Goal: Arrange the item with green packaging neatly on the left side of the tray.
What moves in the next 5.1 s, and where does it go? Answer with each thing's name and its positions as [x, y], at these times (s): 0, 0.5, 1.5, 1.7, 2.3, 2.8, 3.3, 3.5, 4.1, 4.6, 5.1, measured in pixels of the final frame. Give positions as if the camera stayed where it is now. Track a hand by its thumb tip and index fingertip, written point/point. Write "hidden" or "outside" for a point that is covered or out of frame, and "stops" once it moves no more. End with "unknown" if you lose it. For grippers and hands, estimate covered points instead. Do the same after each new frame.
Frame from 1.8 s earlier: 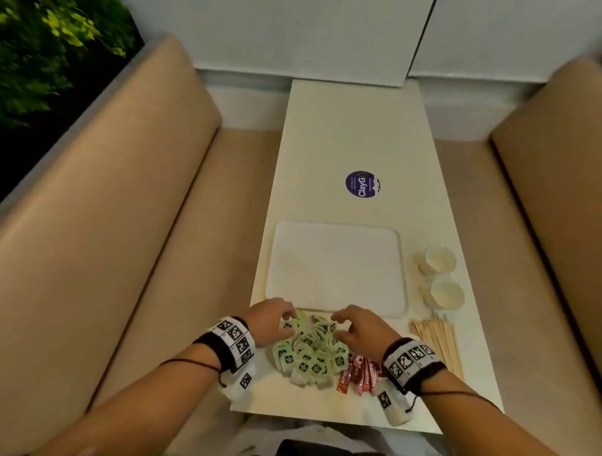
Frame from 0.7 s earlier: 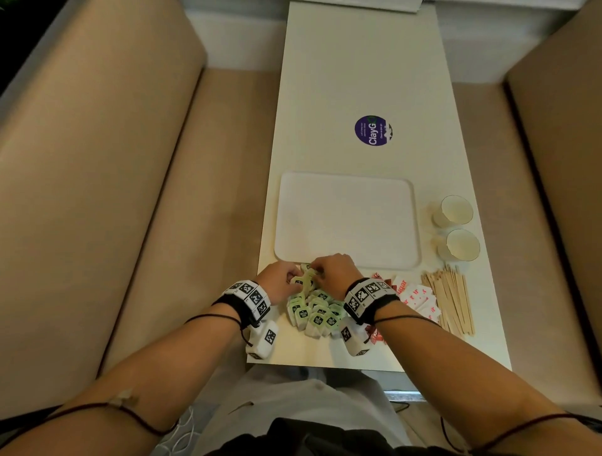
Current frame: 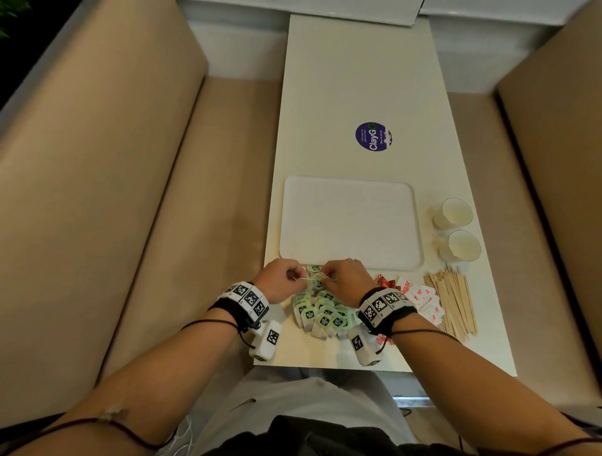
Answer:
green tea bag: hidden hidden [322, 235] [323, 230] [314, 209] [303, 180] [293, 174] stops
green tea bag: hidden hidden hidden hidden hidden hidden hidden hidden [299, 194] [312, 171] [307, 170]
left hand: [306, 285]/[304, 282] [305, 262]/[304, 266] [319, 252]/[320, 237] [304, 245]/[314, 229] [309, 213]/[307, 215] [298, 192]/[297, 192] [292, 197]/[292, 191] [286, 204]/[292, 191] [302, 196]/[298, 184] [296, 185]/[295, 181] [297, 186]/[296, 180]
right hand: [321, 277]/[321, 274] [333, 270]/[328, 268] [323, 230]/[319, 233] [328, 222]/[325, 228] [316, 214]/[315, 216] [309, 186]/[309, 192] [300, 177]/[297, 183] [301, 175]/[305, 179] [303, 202]/[305, 207] [315, 180]/[324, 185] [312, 180]/[318, 188]

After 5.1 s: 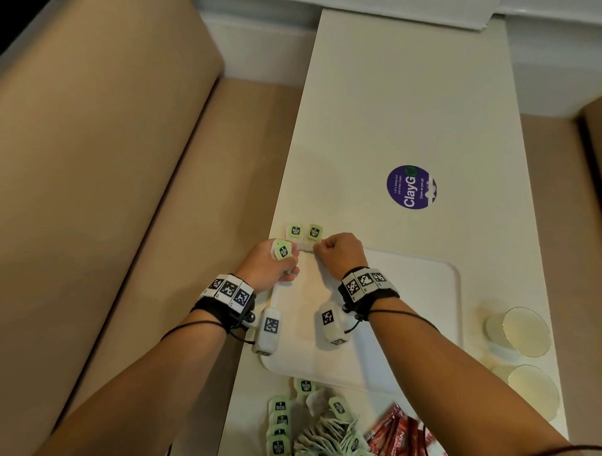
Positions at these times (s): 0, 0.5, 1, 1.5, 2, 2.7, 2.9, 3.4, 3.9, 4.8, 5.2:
green tea bag: [282, 250] [291, 256] [304, 262] [331, 241] [330, 239] [333, 231] stops
green tea bag: hidden hidden [290, 254] [282, 238] [286, 234] [287, 236] [286, 235] [282, 235] [286, 240] [295, 244] [293, 239]
left hand: [296, 260]/[297, 251] [297, 275]/[299, 253] [304, 275]/[303, 258] [289, 253]/[293, 244] [289, 248]/[295, 239] [290, 244]/[297, 240] [290, 244]/[296, 240] [289, 242]/[294, 236] [290, 258]/[294, 233] [269, 272]/[275, 240] [271, 266]/[275, 235]
right hand: [319, 247]/[325, 262] [311, 256]/[307, 265] [314, 271]/[312, 274] [339, 250]/[334, 259] [338, 246]/[342, 247] [324, 248]/[317, 249] [319, 244]/[314, 244] [331, 244]/[327, 243] [309, 249]/[308, 250] [304, 254]/[308, 272] [300, 250]/[309, 268]

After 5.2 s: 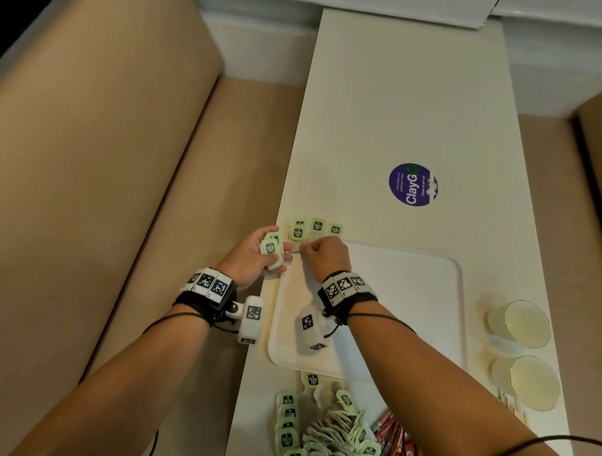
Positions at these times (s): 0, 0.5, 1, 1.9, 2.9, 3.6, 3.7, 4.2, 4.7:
green tea bag: [273, 240] [287, 251] [301, 252] [316, 235] stops
green tea bag: [271, 251] [279, 261] [280, 266] [291, 261] [337, 238] stops
left hand: [277, 262]/[280, 232] [283, 274]/[299, 235] [298, 260]/[298, 260] [287, 267]/[295, 246] [297, 255]/[303, 244] [291, 249]/[303, 244] [292, 250]/[302, 245] [300, 258]/[303, 250] [313, 344]/[309, 328]
right hand: [305, 246]/[315, 264] [295, 259]/[289, 259] [304, 263]/[304, 272] [320, 246]/[324, 251] [341, 247]/[338, 252] [339, 247]/[340, 254] [339, 247]/[340, 257] [345, 261]/[345, 267] [345, 354]/[341, 357]

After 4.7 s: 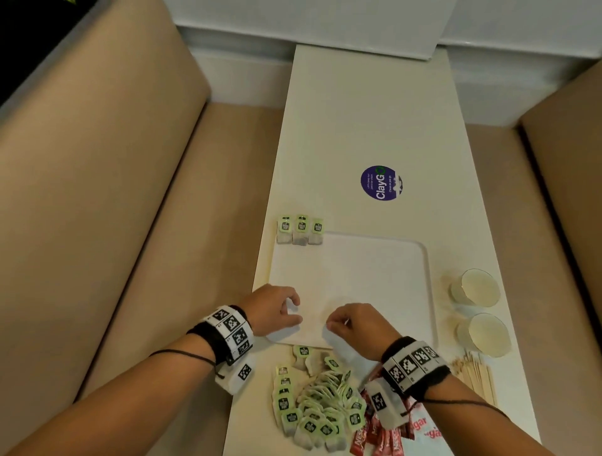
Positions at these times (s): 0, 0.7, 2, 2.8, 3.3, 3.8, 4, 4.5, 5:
green tea bag: hidden hidden [297, 335] [282, 299] [282, 271] [274, 258] [277, 259] [285, 239] [284, 233]
green tea bag: hidden hidden hidden [254, 301] [250, 275] [255, 261] [257, 261] [258, 253] [265, 254]
left hand: [302, 317]/[298, 305] [320, 362]/[320, 338] [308, 352]/[308, 345] [275, 305]/[277, 297] [272, 271]/[265, 276] [274, 259]/[273, 263] [277, 258]/[275, 262] [262, 271]/[269, 251] [268, 270]/[268, 247]
right hand: [329, 322]/[327, 326] [326, 376]/[332, 377] [302, 325]/[295, 326] [297, 298]/[288, 295] [280, 277]/[290, 289] [280, 266]/[284, 269] [280, 270]/[281, 277] [289, 249]/[289, 263] [286, 243]/[287, 257]

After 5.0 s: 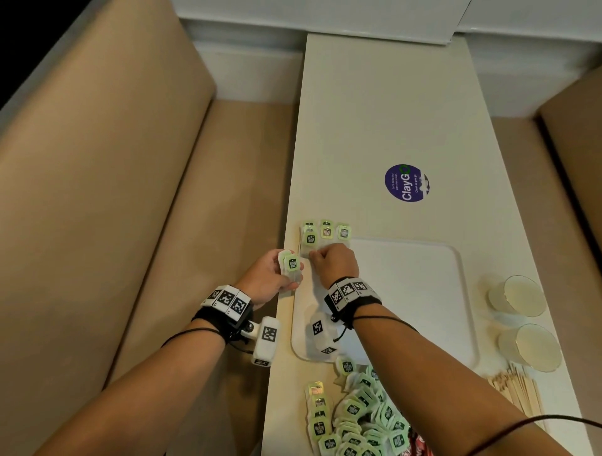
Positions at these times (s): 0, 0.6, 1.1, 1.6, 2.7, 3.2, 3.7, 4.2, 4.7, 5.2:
green tea bag: [292, 265] [304, 262] [327, 248] [327, 245] hidden [326, 243] stops
green tea bag: [285, 260] [285, 259] [289, 248] [291, 241] [308, 250] [325, 257] [345, 249] [342, 245] [343, 239] [342, 245]
left hand: [295, 282]/[294, 257] [301, 273]/[300, 259] [301, 259]/[301, 251] [308, 259]/[300, 246] [316, 261]/[308, 230] [321, 259]/[326, 260] [325, 258]/[330, 235] [326, 251]/[329, 231] [316, 254]/[306, 233] [315, 253]/[310, 239]
right hand: [312, 251]/[314, 267] [314, 263]/[311, 278] [331, 255]/[331, 265] [331, 254]/[344, 271] [320, 251]/[319, 243] [331, 260]/[330, 262] [352, 253]/[355, 266] [350, 248]/[350, 254] [339, 250]/[346, 242] [349, 244]/[349, 242]

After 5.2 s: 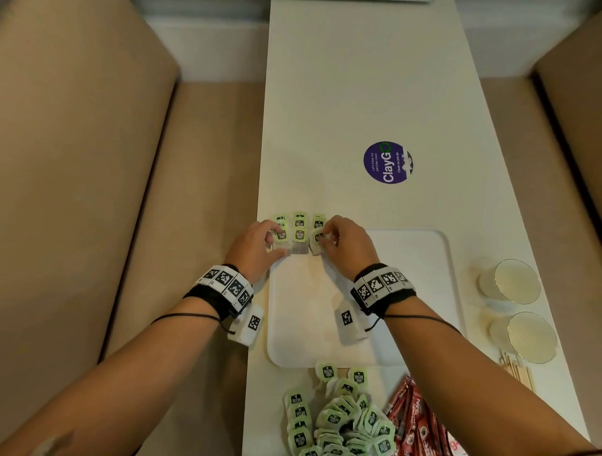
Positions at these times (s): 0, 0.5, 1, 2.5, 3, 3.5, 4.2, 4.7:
green tea bag: hidden hidden hidden [342, 381] [346, 377] [342, 372] [315, 340] [290, 334]
small bunch of green tea bags: hidden hidden hidden [345, 406] [349, 407] [356, 413] [340, 374] [306, 350]
left hand: [288, 251]/[281, 236] [287, 252]/[285, 236] [286, 250]/[285, 234] [339, 385]/[322, 368] [339, 392]/[338, 381] [350, 391]/[343, 379] [327, 344]/[325, 348] [317, 370]/[314, 345]
right hand: [325, 237]/[325, 236] [315, 246]/[310, 230] [317, 248]/[311, 231] [347, 412]/[362, 406] [348, 412]/[347, 398] [361, 415]/[355, 403] [337, 369]/[342, 368] [311, 354]/[310, 347]

